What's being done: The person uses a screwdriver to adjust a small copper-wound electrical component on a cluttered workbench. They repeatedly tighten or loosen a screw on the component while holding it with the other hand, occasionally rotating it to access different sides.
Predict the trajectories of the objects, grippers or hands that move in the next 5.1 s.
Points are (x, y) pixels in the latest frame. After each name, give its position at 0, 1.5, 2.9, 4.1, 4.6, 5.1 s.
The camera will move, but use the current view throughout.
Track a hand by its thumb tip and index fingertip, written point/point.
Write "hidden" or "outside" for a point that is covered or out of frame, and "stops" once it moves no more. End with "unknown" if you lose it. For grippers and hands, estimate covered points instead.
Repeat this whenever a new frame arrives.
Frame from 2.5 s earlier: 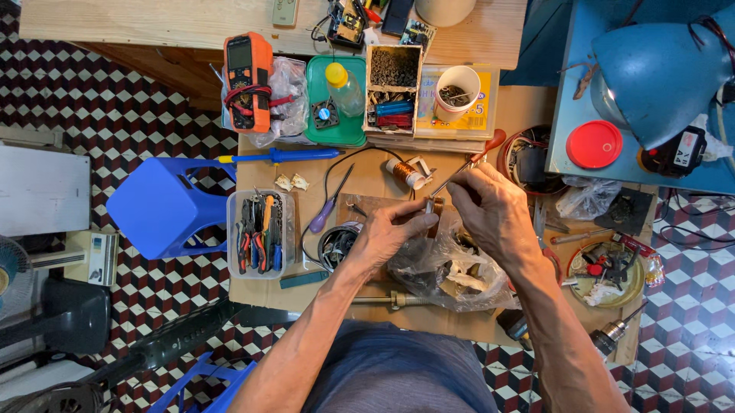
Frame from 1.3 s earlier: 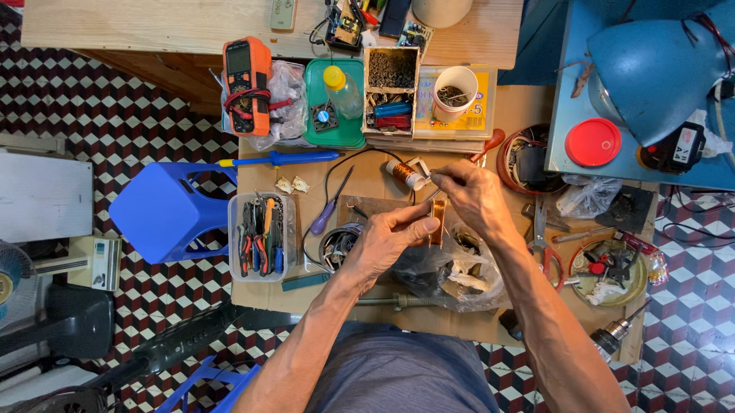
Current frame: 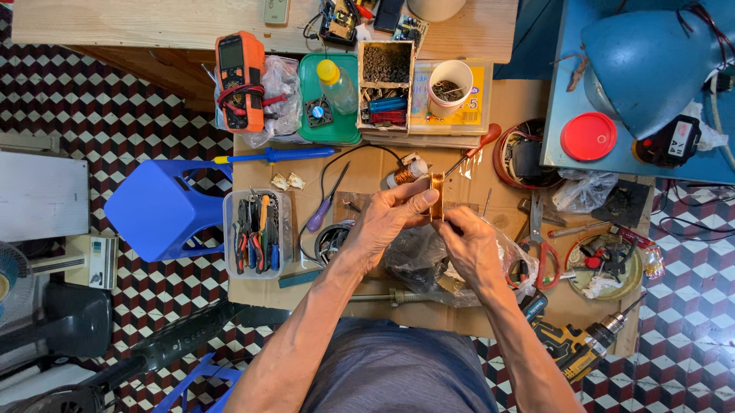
small copper-wound transformer bobbin: (436, 197) (430, 200) (436, 228) (434, 198) (436, 228) (438, 227)
left hand: (430, 194)/(439, 186) (423, 199)/(430, 189) (430, 238)/(430, 215) (427, 198)/(435, 189) (434, 232)/(431, 213) (435, 232)/(437, 211)
right hand: (436, 222)/(438, 218) (433, 243)/(432, 237) (446, 176)/(447, 168) (440, 244)/(437, 236) (446, 183)/(445, 176) (452, 183)/(451, 175)

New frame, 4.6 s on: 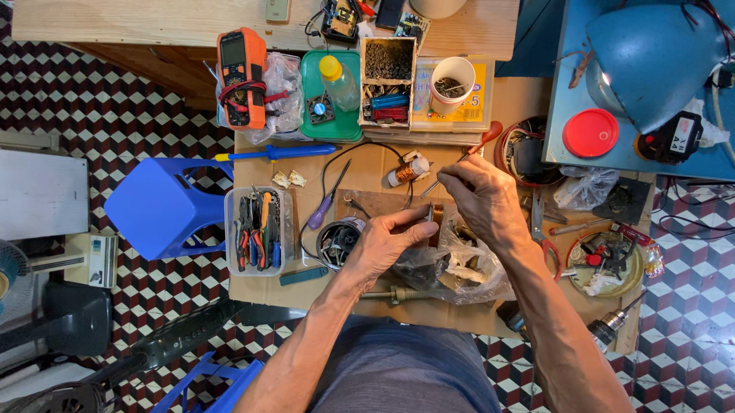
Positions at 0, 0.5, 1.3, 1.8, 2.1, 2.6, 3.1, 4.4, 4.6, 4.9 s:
small copper-wound transformer bobbin: (435, 225) (437, 223) (430, 198) (432, 197) (434, 196) (439, 224) (435, 220) (435, 196) (439, 209) (434, 232)
left hand: (432, 228)/(430, 209) (433, 228)/(436, 208) (426, 200)/(426, 186) (427, 199)/(427, 186) (427, 196)/(429, 184) (434, 225)/(431, 206) (431, 227)/(431, 206) (429, 197)/(432, 184) (431, 210)/(436, 195) (431, 234)/(429, 215)
right hand: (444, 179)/(444, 173) (451, 179)/(450, 171) (439, 246)/(439, 238) (443, 246)/(443, 237) (442, 245)/(442, 237) (448, 183)/(445, 178) (453, 185)/(453, 176) (444, 250)/(443, 242) (444, 223)/(442, 218) (448, 185)/(447, 178)

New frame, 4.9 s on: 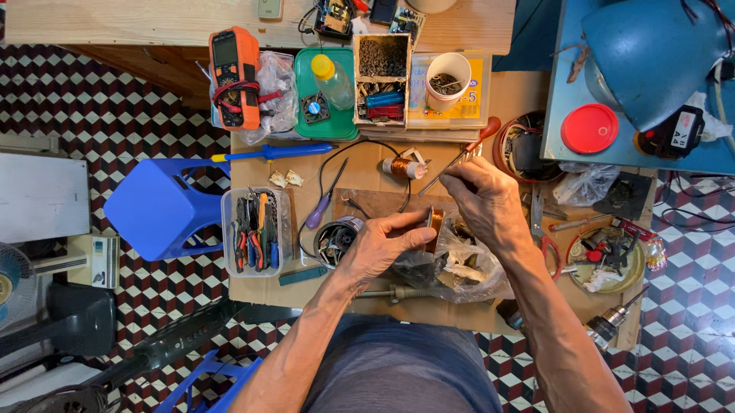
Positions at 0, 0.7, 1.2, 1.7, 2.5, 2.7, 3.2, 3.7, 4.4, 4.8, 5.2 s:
small copper-wound transformer bobbin: (433, 229) (425, 206) (424, 196) (426, 194) (427, 219) (422, 209) (433, 207) (434, 207) (440, 212) (440, 209) (427, 212)
left hand: (430, 233)/(428, 212) (421, 208)/(420, 192) (419, 197)/(421, 185) (419, 196)/(420, 181) (424, 229)/(424, 204) (424, 230)/(414, 196) (430, 223)/(431, 190) (438, 223)/(429, 191) (436, 214)/(435, 198) (427, 200)/(432, 189) (412, 199)/(438, 197)
right hand: (446, 182)/(445, 175) (436, 248)/(436, 239) (435, 249)/(434, 240) (434, 251)/(433, 243) (451, 173)/(453, 165) (454, 193)/(456, 182) (459, 223)/(458, 211) (464, 235)/(463, 223) (454, 245)/(456, 235) (453, 241)/(455, 234) (444, 241)/(441, 236)

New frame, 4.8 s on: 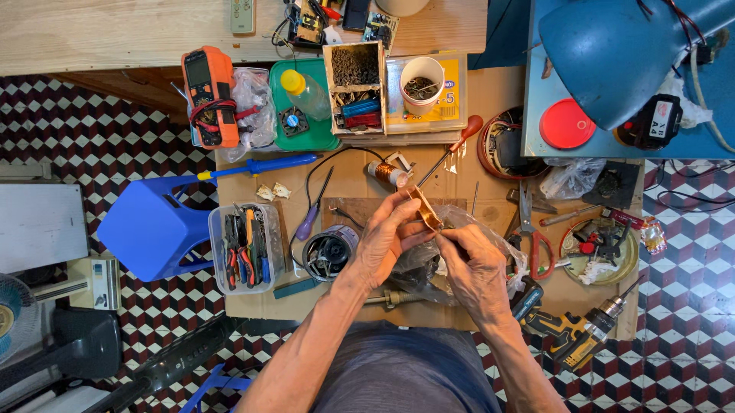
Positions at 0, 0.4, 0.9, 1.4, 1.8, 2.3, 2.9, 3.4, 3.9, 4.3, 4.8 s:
small copper-wound transformer bobbin: (426, 211) (414, 214) (411, 223) (414, 225) (427, 230) (429, 236) (436, 233) (426, 225) (429, 211) (431, 207) (450, 212)
left hand: (411, 203)/(417, 191) (397, 202)/(424, 199) (399, 208)/(427, 206) (406, 200)/(418, 214) (421, 235)/(428, 219) (424, 244)/(427, 219) (428, 248)/(436, 212) (418, 228)/(425, 206) (425, 209)/(418, 193) (430, 208)/(422, 192) (447, 222)/(439, 199)
right hand: (440, 242)/(442, 235) (431, 243)/(429, 238) (435, 230)/(439, 224) (430, 225)/(435, 218) (441, 229)/(444, 219) (450, 222)/(451, 214) (449, 216)/(452, 210) (437, 225)/(431, 226) (443, 226)/(433, 220) (442, 222)/(437, 225) (464, 228)/(457, 234)

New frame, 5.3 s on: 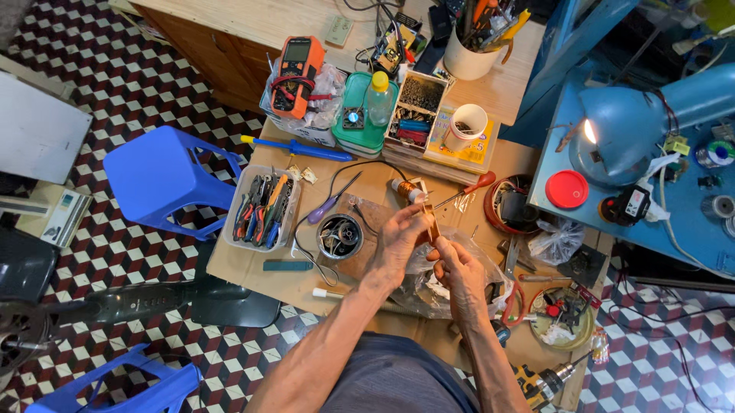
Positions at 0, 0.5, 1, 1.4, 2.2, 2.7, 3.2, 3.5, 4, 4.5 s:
small copper-wound transformer bobbin: (430, 223) (427, 182) (439, 173) (454, 196) (460, 205) (463, 193) (455, 176) (453, 178) (449, 195) (452, 179)
left hand: (429, 220)/(425, 209) (430, 179)/(418, 152) (436, 170)/(435, 156) (448, 195)/(458, 181) (456, 203)/(461, 186) (455, 193)/(462, 178) (451, 174)/(452, 158) (451, 179)/(453, 160) (444, 198)/(453, 178) (448, 173)/(448, 166)
right hand: (443, 244)/(433, 244) (454, 241)/(455, 232) (444, 224)/(448, 217) (466, 178)/(473, 168) (486, 172)/(491, 164) (468, 205)/(464, 204) (456, 220)/(455, 219) (464, 208)/(459, 207) (470, 173)/(474, 169) (452, 219)/(452, 217)

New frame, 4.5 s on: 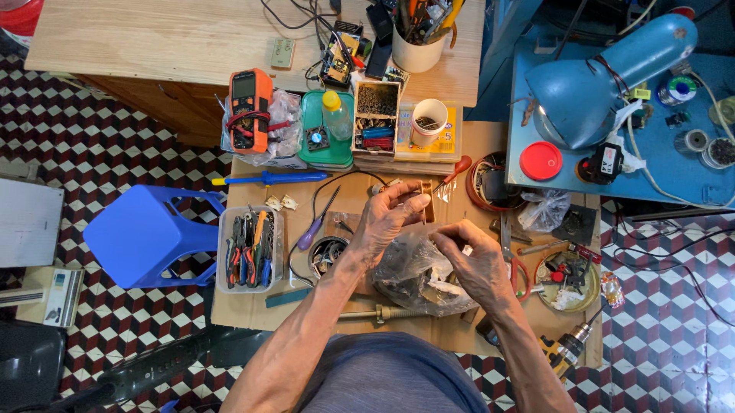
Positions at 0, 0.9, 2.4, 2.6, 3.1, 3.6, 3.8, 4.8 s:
small copper-wound transformer bobbin: (427, 202) (421, 203) (417, 201) (417, 201) (418, 212) (420, 222) (421, 223) (410, 206)
left hand: (422, 199)/(421, 188) (415, 202)/(416, 190) (406, 198)/(407, 187) (407, 197)/(409, 187) (417, 209)/(409, 189) (420, 224)/(418, 204) (420, 227)/(419, 203) (397, 200)/(404, 198)
right hand: (437, 241)/(437, 239) (431, 233)/(433, 229) (431, 233)/(429, 229) (432, 231)/(432, 226) (434, 215)/(436, 207) (434, 195)/(436, 187) (435, 193)/(438, 186) (435, 235)/(436, 232)

